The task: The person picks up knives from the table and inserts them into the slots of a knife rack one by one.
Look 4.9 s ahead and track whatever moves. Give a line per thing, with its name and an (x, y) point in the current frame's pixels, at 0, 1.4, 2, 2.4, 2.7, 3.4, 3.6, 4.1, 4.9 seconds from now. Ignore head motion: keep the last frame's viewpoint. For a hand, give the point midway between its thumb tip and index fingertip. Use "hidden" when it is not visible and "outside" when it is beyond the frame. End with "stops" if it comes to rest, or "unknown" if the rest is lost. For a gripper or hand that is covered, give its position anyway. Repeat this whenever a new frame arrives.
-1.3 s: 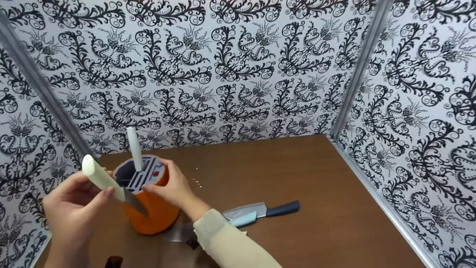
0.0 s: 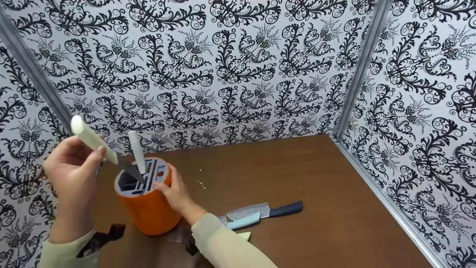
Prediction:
small cream-handled knife: (109, 153) (139, 163) (141, 167) stops
left hand: (100, 144) (139, 157) (143, 164) (142, 165) (139, 164) (124, 170) (130, 181) (196, 185) (211, 192)
right hand: (161, 175) (161, 174) (161, 174) (161, 175) (161, 175) (175, 183) (186, 190) (222, 188) (261, 181)

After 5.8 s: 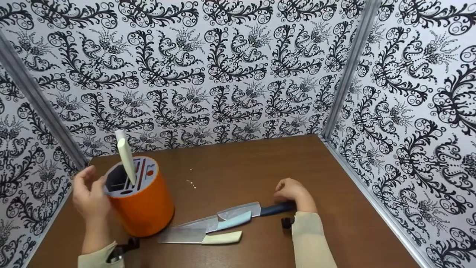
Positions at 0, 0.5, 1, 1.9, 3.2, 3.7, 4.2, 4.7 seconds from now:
navy-handled knife: (258, 211) (257, 210) (256, 210) (255, 210) (250, 205) stops
left hand: (101, 173) (111, 173) (109, 177) (110, 177) (109, 184) (109, 185) (110, 182) (110, 182)
right hand: (277, 195) (279, 201) (280, 205) stops

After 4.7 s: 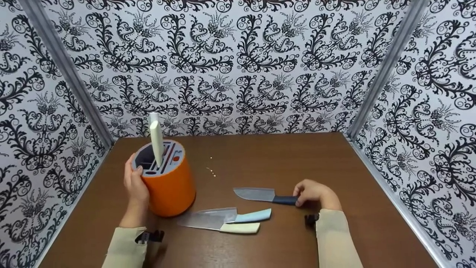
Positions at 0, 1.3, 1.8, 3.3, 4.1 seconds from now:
navy-handled knife: (272, 197) (273, 184) (273, 180) (291, 173) (278, 178)
left hand: (137, 163) (139, 164) (139, 164) (128, 163) (227, 178)
right hand: (298, 205) (297, 182) (298, 177) (304, 156) (287, 164)

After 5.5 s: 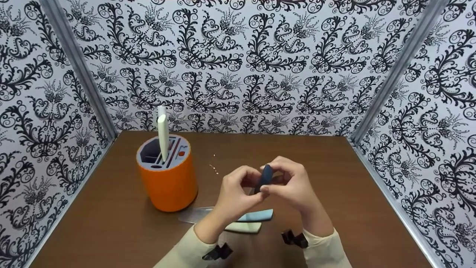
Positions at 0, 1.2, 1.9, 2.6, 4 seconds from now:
navy-handled knife: (263, 183) (233, 180) (190, 138) (157, 121) (140, 117)
left hand: (268, 187) (240, 172) (195, 126) (157, 100) (136, 91)
right hand: (263, 181) (268, 167) (222, 174) (183, 168) (180, 170)

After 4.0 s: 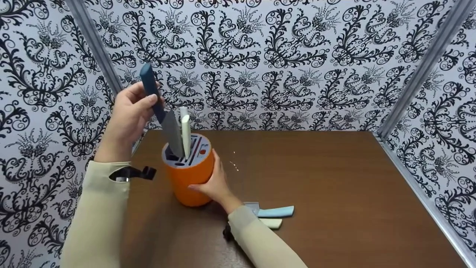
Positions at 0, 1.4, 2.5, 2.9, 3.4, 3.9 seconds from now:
navy-handled knife: (164, 119) (176, 128) (177, 138) (177, 142) stops
left hand: (160, 94) (177, 109) (181, 129) (180, 132) (181, 137) (181, 139)

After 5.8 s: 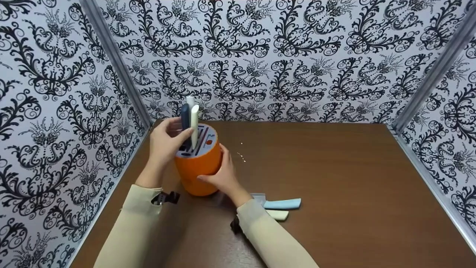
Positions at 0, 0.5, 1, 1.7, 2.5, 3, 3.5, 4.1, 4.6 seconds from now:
left hand: (189, 124) (180, 119) (177, 121) (185, 137) (171, 140) (170, 143) (171, 145) stops
right hand: (209, 160) (209, 161) (211, 164) (227, 167) (265, 172) (283, 178) (284, 187) (288, 202) (291, 209)

